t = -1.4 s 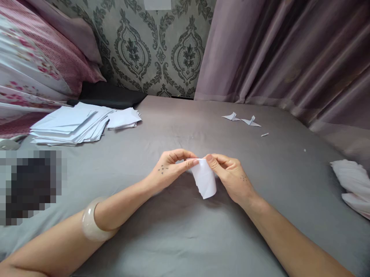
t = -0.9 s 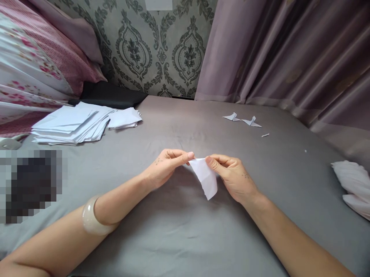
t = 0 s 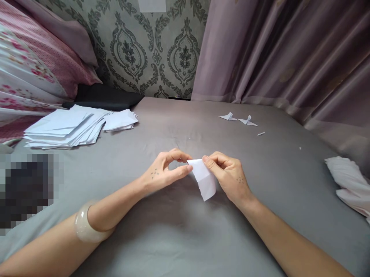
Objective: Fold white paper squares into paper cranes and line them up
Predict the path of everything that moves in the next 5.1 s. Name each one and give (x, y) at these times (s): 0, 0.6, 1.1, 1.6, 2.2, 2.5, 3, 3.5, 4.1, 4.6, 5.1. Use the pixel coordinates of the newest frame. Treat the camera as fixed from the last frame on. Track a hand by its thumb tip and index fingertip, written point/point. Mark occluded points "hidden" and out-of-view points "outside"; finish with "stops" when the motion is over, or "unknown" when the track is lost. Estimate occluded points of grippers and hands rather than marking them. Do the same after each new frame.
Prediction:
partly folded white paper square: (203, 177) (202, 150) (199, 157) (198, 158) (198, 158) (200, 152) (194, 157) (189, 157) (189, 156) stops
left hand: (191, 168)/(193, 166) (186, 157)/(190, 159) (190, 171)/(194, 168) (194, 179)/(199, 169) (191, 170)/(191, 165) (186, 164)/(195, 153) (180, 162)/(187, 166) (193, 174)/(191, 169) (191, 167)/(186, 169) (194, 163)/(187, 168) (193, 162)/(189, 165)
right hand: (204, 158)/(207, 171) (204, 161)/(195, 160) (202, 171)/(192, 165) (214, 169)/(205, 173) (208, 160)/(212, 162) (206, 164)/(203, 167) (210, 162)/(204, 160) (199, 171)/(196, 173) (203, 170)/(200, 171) (204, 170)/(202, 172) (205, 167)/(205, 172)

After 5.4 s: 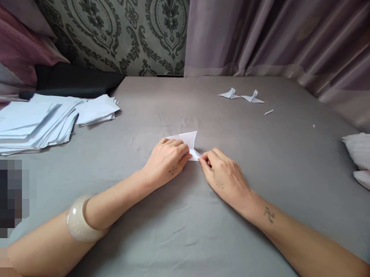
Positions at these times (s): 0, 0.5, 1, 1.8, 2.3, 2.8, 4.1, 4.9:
partly folded white paper square: (187, 145) (188, 146) (187, 146) (187, 145) (187, 145) (186, 146) (205, 146) (202, 144)
left hand: (189, 154)/(185, 158) (190, 154)/(185, 158) (189, 155)/(184, 158) (189, 154)/(184, 158) (189, 155)/(185, 158) (178, 149)/(181, 154) (191, 163)/(190, 164) (187, 156)/(188, 159)
right hand: (203, 159)/(204, 164) (209, 161)/(206, 165) (209, 162)/(210, 166) (196, 172)/(194, 158) (200, 170)/(194, 162) (190, 177)/(187, 160) (207, 163)/(202, 163) (203, 153)/(204, 159)

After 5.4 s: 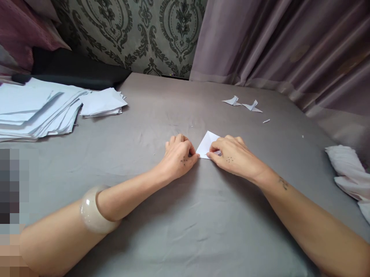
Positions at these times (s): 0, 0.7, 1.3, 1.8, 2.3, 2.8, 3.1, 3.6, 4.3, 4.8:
partly folded white paper square: (209, 145) (206, 146) (213, 148) (216, 148) (214, 146) (212, 146) (212, 146) (210, 146) stops
left hand: (197, 155)/(194, 156) (186, 149)/(192, 147) (198, 161)/(207, 164) (200, 163)/(209, 161) (201, 165)/(208, 160) (211, 176)/(212, 163) (211, 177)/(210, 161) (200, 157)/(196, 156) (197, 155)/(193, 158) (195, 156)/(192, 158)
right hand: (211, 153)/(214, 158) (210, 154)/(214, 159) (221, 161)/(216, 158) (237, 152)/(228, 141) (224, 168)/(215, 158) (220, 171)/(210, 159) (218, 174)/(210, 158) (216, 173)/(210, 160) (211, 175)/(205, 162) (206, 177)/(203, 161)

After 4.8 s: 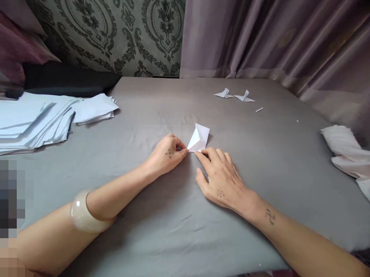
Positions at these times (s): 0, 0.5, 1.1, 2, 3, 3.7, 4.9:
partly folded white paper square: (199, 139) (198, 139) (198, 139) (201, 140) (194, 142) (190, 141) (190, 140)
left hand: (187, 150)/(186, 153) (184, 146)/(183, 150) (183, 140)/(182, 144) (187, 146)/(194, 144) (192, 155)/(194, 155) (195, 151)/(190, 157) (195, 149)/(190, 155)
right hand: (200, 169)/(196, 155) (198, 170)/(192, 153) (194, 168)/(188, 153) (209, 158)/(212, 150) (218, 142)/(214, 131) (207, 155)/(204, 157) (210, 151)/(211, 156)

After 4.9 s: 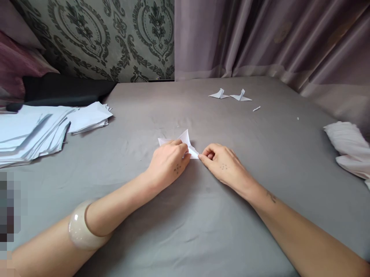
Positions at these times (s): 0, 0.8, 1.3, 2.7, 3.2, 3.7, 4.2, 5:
partly folded white paper square: (183, 145) (183, 147) (183, 146) (183, 147) (198, 144) (196, 144) (192, 142) (186, 142)
left hand: (187, 154)/(183, 161) (180, 154)/(180, 159) (182, 153)/(173, 162) (178, 154)/(181, 153) (186, 153)/(189, 154) (185, 163)/(184, 164) (182, 157)/(183, 160) (182, 155)/(181, 158)
right hand: (203, 155)/(204, 160) (201, 166)/(191, 166) (200, 166)/(192, 169) (194, 172)/(195, 164) (201, 160)/(200, 152) (204, 159)/(197, 161) (196, 154)/(196, 158) (194, 152)/(198, 153)

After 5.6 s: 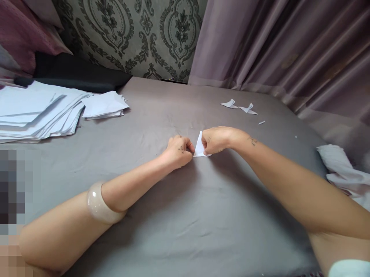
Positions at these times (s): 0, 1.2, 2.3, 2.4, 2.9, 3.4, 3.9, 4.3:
partly folded white paper square: (200, 145) (211, 145) (209, 144) (209, 144) (206, 144) stops
left hand: (187, 155)/(192, 153) (198, 161)/(205, 159) (198, 162)/(207, 156) (199, 162)/(206, 156) (216, 178)/(211, 160) (215, 178)/(208, 162) (201, 154)/(197, 158) (199, 154)/(196, 159)
right hand: (211, 153)/(209, 152) (223, 157)/(220, 158) (223, 154)/(218, 151) (221, 157)/(214, 152) (217, 161)/(209, 153) (219, 163)/(209, 159) stops

